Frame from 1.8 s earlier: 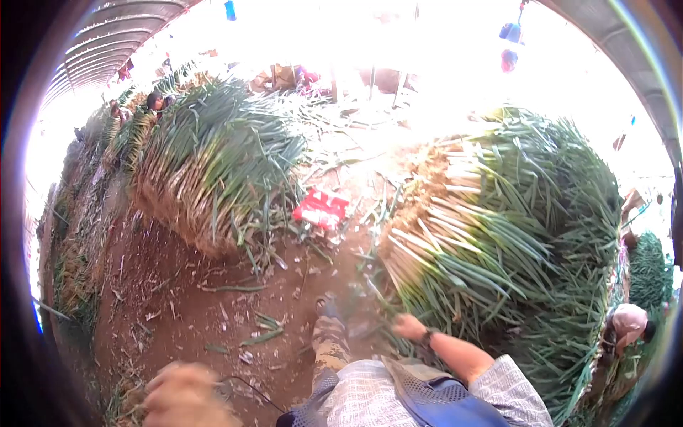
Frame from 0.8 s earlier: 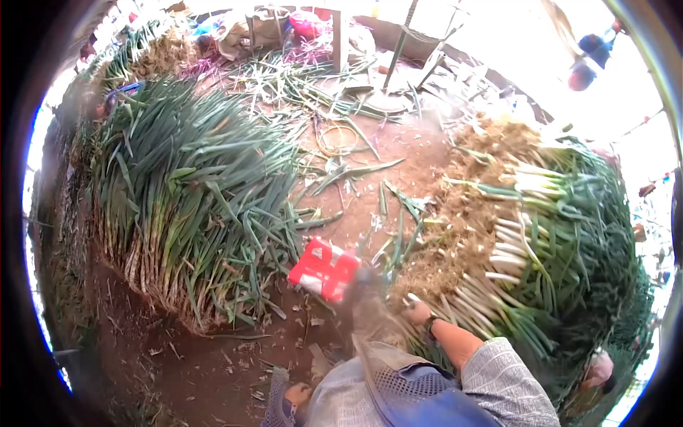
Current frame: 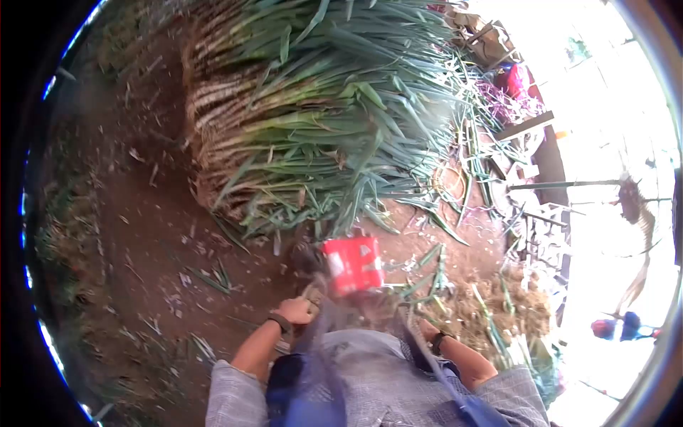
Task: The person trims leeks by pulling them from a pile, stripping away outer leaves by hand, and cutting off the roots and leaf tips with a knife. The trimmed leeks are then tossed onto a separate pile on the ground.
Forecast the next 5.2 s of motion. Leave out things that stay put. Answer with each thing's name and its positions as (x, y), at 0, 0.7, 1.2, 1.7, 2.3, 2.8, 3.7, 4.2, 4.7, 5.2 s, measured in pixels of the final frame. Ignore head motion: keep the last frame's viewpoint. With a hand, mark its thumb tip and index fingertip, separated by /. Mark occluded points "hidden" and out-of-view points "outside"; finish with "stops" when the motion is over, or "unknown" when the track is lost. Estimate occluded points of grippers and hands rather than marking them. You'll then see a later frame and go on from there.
red and white folding stool: (353, 265) (353, 265) (378, 277) (374, 266) hidden hidden hidden hidden hidden hidden
left hand: (313, 313)/(306, 307) (372, 300)/(374, 297) (379, 262)/(377, 257) (372, 242)/(368, 238) (346, 256)/(341, 254) (352, 254)/(347, 250) (351, 262)/(346, 261) (366, 249)/(362, 247) (399, 229)/(397, 225) unknown
right hand: (406, 321)/(405, 320) (423, 263)/(427, 267) (394, 226)/(393, 227) (392, 220)/(390, 220) (387, 210)/(384, 210) (396, 204)/(393, 203) (434, 181)/(437, 180) (456, 169)/(453, 171) (438, 188)/(436, 185) unknown

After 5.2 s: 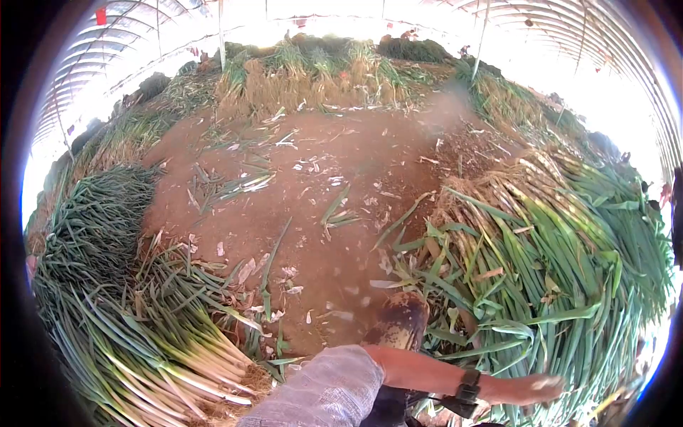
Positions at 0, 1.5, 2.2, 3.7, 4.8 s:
black-handled trimming knife: hidden (522, 365) (514, 329) (482, 309) (470, 332)
thin yellow hose: hidden outside hidden (501, 416) hidden

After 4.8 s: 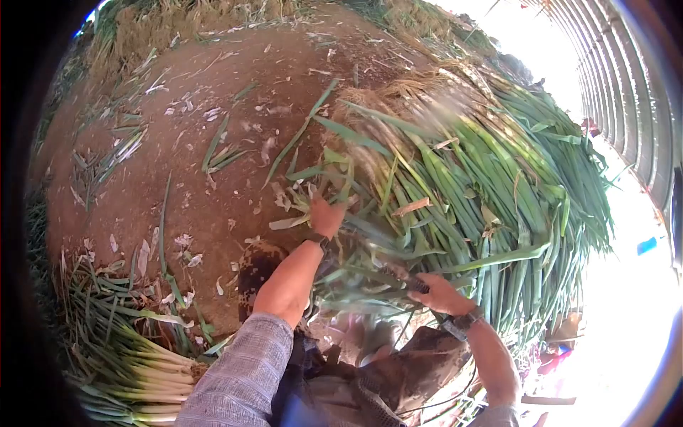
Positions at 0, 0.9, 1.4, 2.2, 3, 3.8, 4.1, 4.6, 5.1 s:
black-handled trimming knife: (401, 274) (438, 256) (440, 274) (430, 294) (424, 298) (420, 294) (423, 292) (422, 290) (413, 306)
slender leek: hidden (382, 209) (387, 198) (387, 235) (385, 233) (375, 226) (379, 227) (384, 238) (377, 278)
left hand: (348, 196)/(325, 181) (352, 257)/(354, 245) (396, 203)/(392, 203) (394, 249)/(398, 245) (395, 266)/(393, 267) (382, 227)/(384, 227) (382, 207)/(386, 208) (393, 231)/(395, 232) (389, 286)/(396, 285)
right hand: (411, 292)/(414, 279) (435, 287)/(441, 277) (440, 294)/(444, 285) (435, 312)/(445, 301) (432, 319)/(439, 306) (428, 317)/(436, 302) (429, 316)/(436, 301) (430, 314)/(437, 298) (423, 324)/(425, 311)

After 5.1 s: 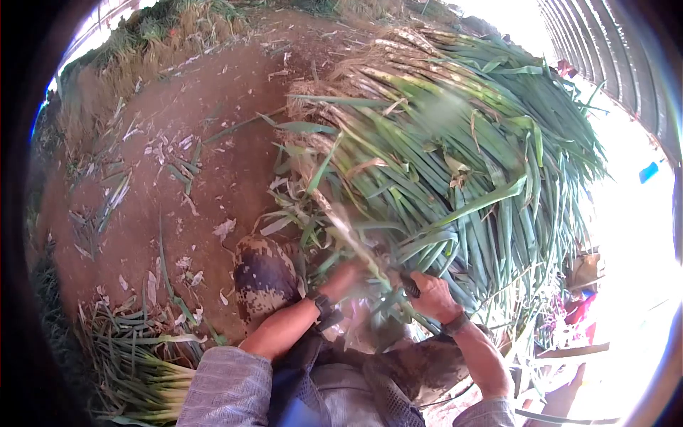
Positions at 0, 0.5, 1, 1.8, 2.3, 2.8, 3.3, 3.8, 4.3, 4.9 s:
black-handled trimming knife: (397, 273) (388, 263) (387, 259) (385, 250) (422, 254) (431, 267) (394, 213) (386, 210) (399, 209) (386, 232)
slender leek: (361, 254) (370, 255) (373, 253) (373, 264) (331, 226) (164, 168) (149, 210) stops
thick white-stemmed leek: hidden hidden hidden hidden hidden hidden hidden (341, 170) (344, 171) (334, 183)
left hand: (368, 258)/(377, 256) (370, 260)/(376, 257) (372, 258)/(375, 257) (370, 268)/(374, 265) (296, 205)/(304, 207) (108, 114)/(115, 114) (245, 156)/(248, 158) (335, 157)/(334, 154) (330, 143)/(336, 143) (309, 159)/(322, 162)
right hand: (411, 290)/(410, 276) (402, 280)/(405, 268) (400, 277)/(403, 264) (399, 269)/(402, 258) (436, 274)/(439, 262) (445, 288)/(451, 279) (399, 236)/(408, 230) (392, 236)/(398, 227) (402, 234)/(408, 224) (398, 246)/(401, 231)

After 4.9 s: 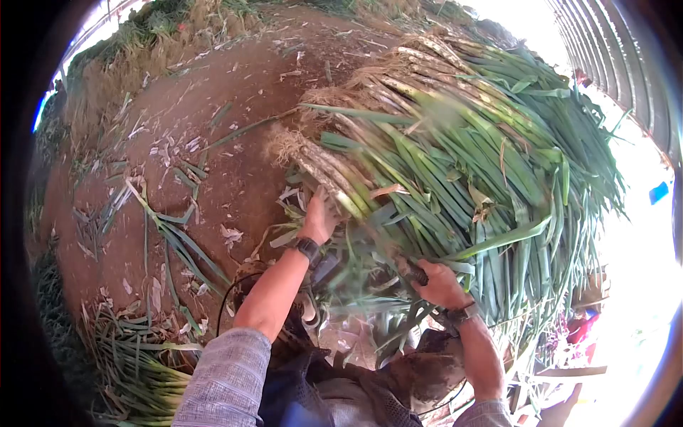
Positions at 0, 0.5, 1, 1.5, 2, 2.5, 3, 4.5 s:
black-handled trimming knife: (402, 264) (386, 242) (366, 230) (351, 217) (389, 245) (399, 275) (385, 267) (367, 256)
thick white-stemmed leek: (350, 207) (354, 207) (340, 205) (332, 201) (337, 218) (332, 210) (325, 212) (331, 226)
leek with brown outer skin: (361, 194) (360, 190) (354, 189) (350, 192) (356, 207) (348, 206) (345, 205) (355, 211)
left hand: (324, 181)/(337, 182) (326, 187)/(340, 185) (328, 195)/(340, 197) (327, 203)/(336, 201) (319, 190)/(322, 193) (310, 182)/(320, 185) (297, 187)/(318, 189) (315, 201)/(312, 196)
right hand: (414, 279)/(418, 264) (398, 260)/(400, 241) (372, 244)/(375, 228) (361, 231)/(360, 216) (398, 261)/(402, 246) (411, 287)/(413, 271) (397, 284)/(397, 265) (378, 269)/(377, 249)

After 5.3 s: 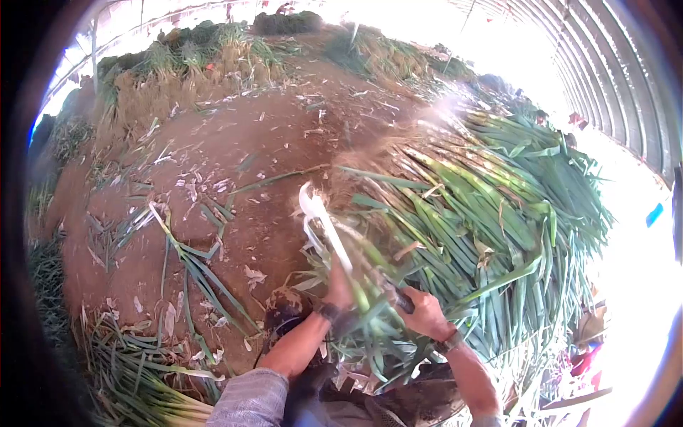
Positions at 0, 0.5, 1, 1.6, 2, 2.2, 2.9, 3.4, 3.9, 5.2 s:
black-handled trimming knife: (391, 290) (377, 285) (411, 298) (410, 294) (404, 306) (409, 299) (393, 287) (464, 250) (414, 294) (423, 297)
thick white-stemmed leek: (356, 288) (345, 303) (367, 294) (346, 285) (349, 289) (348, 301) (346, 341) (332, 342) (254, 204) (221, 267)
left hand: (337, 247)/(354, 260) (329, 266)/(342, 283) (341, 243)/(370, 261) (358, 258)/(358, 259) (360, 260)/(358, 261) (361, 276)/(358, 280) (368, 338)/(367, 343) (348, 336)/(346, 338) (245, 135)/(250, 143) (372, 239)/(368, 240)
right hand: (398, 306)/(400, 289) (389, 297)/(386, 279) (415, 309)/(414, 296) (417, 308)/(421, 293) (414, 318)/(414, 303) (414, 313)/(417, 298) (399, 296)/(398, 284) (436, 268)/(435, 269) (423, 312)/(427, 301) (429, 311)/(431, 301)

